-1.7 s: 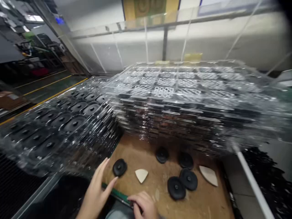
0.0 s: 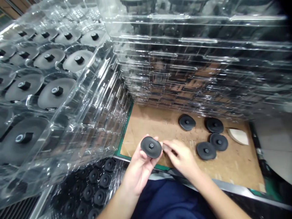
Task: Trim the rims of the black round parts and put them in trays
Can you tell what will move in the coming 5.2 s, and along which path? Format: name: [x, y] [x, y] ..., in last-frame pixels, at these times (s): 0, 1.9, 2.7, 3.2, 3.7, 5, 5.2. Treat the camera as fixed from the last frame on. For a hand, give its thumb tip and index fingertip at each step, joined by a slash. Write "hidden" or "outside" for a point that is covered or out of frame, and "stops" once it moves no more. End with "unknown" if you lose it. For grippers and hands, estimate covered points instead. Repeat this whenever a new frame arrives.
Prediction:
black round plastic part: [151, 147] [198, 195] [171, 157] [181, 161] [180, 163] [171, 155] [176, 157]
cream triangular pad: [162, 145] [190, 158] [172, 147] [202, 152] [184, 179] [200, 159] [201, 157]
left hand: [144, 149]/[148, 136] [189, 207]/[191, 161] [167, 160]/[165, 141] [182, 167]/[175, 145] [187, 174]/[177, 149] [172, 161]/[162, 136] [179, 165]/[168, 140]
right hand: [166, 147]/[161, 143] [202, 164]/[186, 152] [175, 149]/[169, 142] [196, 155]/[189, 146] [194, 183]/[180, 173] [179, 159]/[174, 158] [196, 160]/[187, 154]

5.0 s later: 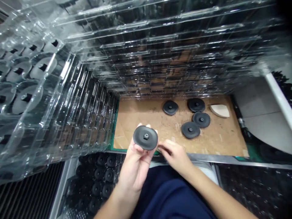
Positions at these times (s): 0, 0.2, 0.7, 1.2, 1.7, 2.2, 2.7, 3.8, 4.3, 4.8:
black round plastic part: [146, 137] [149, 138] [152, 143] [146, 139] [152, 132] [155, 149] [154, 158] [154, 167] [156, 170] [155, 152]
cream triangular pad: [169, 136] [172, 134] [162, 158] [172, 159] [148, 145] [170, 156] [172, 143] [136, 153] [142, 143] [147, 135]
left hand: [141, 141]/[140, 124] [147, 143]/[144, 126] [154, 148]/[146, 128] [144, 140]/[143, 127] [151, 142]/[150, 127] [155, 151]/[152, 134] [143, 162]/[156, 140] [154, 162]/[157, 135] [153, 166]/[168, 146] [149, 161]/[157, 139]
right hand: [162, 142]/[158, 143] [167, 138]/[160, 134] [167, 152]/[157, 151] [166, 153]/[160, 156] [158, 149]/[147, 141] [171, 155]/[160, 152] [171, 141]/[167, 132] [159, 160]/[140, 162] [157, 154]/[145, 161] [159, 137]/[145, 141]

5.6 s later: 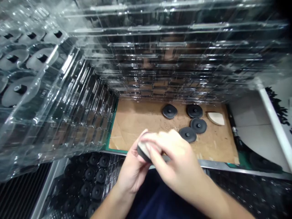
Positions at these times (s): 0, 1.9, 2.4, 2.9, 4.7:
black round plastic part: [146, 154] [155, 160] [159, 160] [157, 165] [156, 169]
cream triangular pad: [144, 148] [170, 179] [180, 163] [162, 181] [146, 150]
left hand: [153, 154]/[148, 135] [154, 176]/[149, 138] [162, 176]/[155, 139] [163, 177]/[158, 147] [139, 179]/[157, 143]
right hand: [146, 147]/[137, 145] [180, 177]/[168, 171] [178, 184]/[164, 164] [170, 187]/[155, 181] [167, 156]/[151, 156]

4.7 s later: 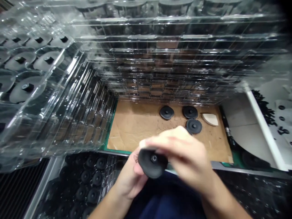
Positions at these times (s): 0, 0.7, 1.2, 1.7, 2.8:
black round plastic part: [153, 162] [151, 146] [152, 162] hidden [152, 159]
cream triangular pad: [144, 144] [143, 157] [169, 167] hidden [150, 136]
left hand: [137, 168]/[154, 139] [144, 164]/[149, 139] [141, 174]/[152, 142] unknown
right hand: [163, 148]/[149, 148] [158, 165]/[146, 154] [172, 169]/[159, 162] [160, 160]/[144, 161] [172, 151]/[167, 146]

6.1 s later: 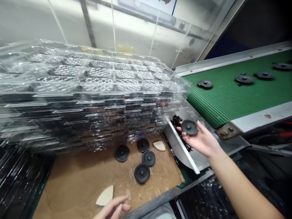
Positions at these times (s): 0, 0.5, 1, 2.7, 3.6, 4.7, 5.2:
cream triangular pad: [105, 196] [105, 196] [105, 196] outside outside outside outside
black round plastic part: [189, 127] [118, 217] outside outside outside outside outside
right hand: [191, 120]/[179, 124] [124, 184]/outside [107, 199]/[110, 193] outside outside outside/[110, 217] outside

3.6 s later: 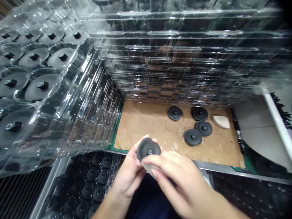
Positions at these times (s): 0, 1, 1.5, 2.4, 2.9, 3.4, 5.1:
cream triangular pad: [150, 168] [157, 151] [159, 144] [150, 146] [144, 147] [149, 138] [140, 163]
black round plastic part: [149, 151] [148, 155] [153, 159] [145, 153] [153, 162] [147, 154] [145, 147]
left hand: [150, 155]/[151, 137] [137, 158]/[149, 137] [146, 166]/[157, 141] [137, 162]/[143, 137] [150, 157]/[153, 140] [141, 162]/[147, 136] [143, 159]/[143, 136]
right hand: [150, 164]/[138, 159] [166, 153]/[161, 148] [162, 150]/[150, 144] [163, 145]/[158, 145] [150, 157]/[140, 149] [169, 138]/[155, 139] [149, 165]/[137, 157]

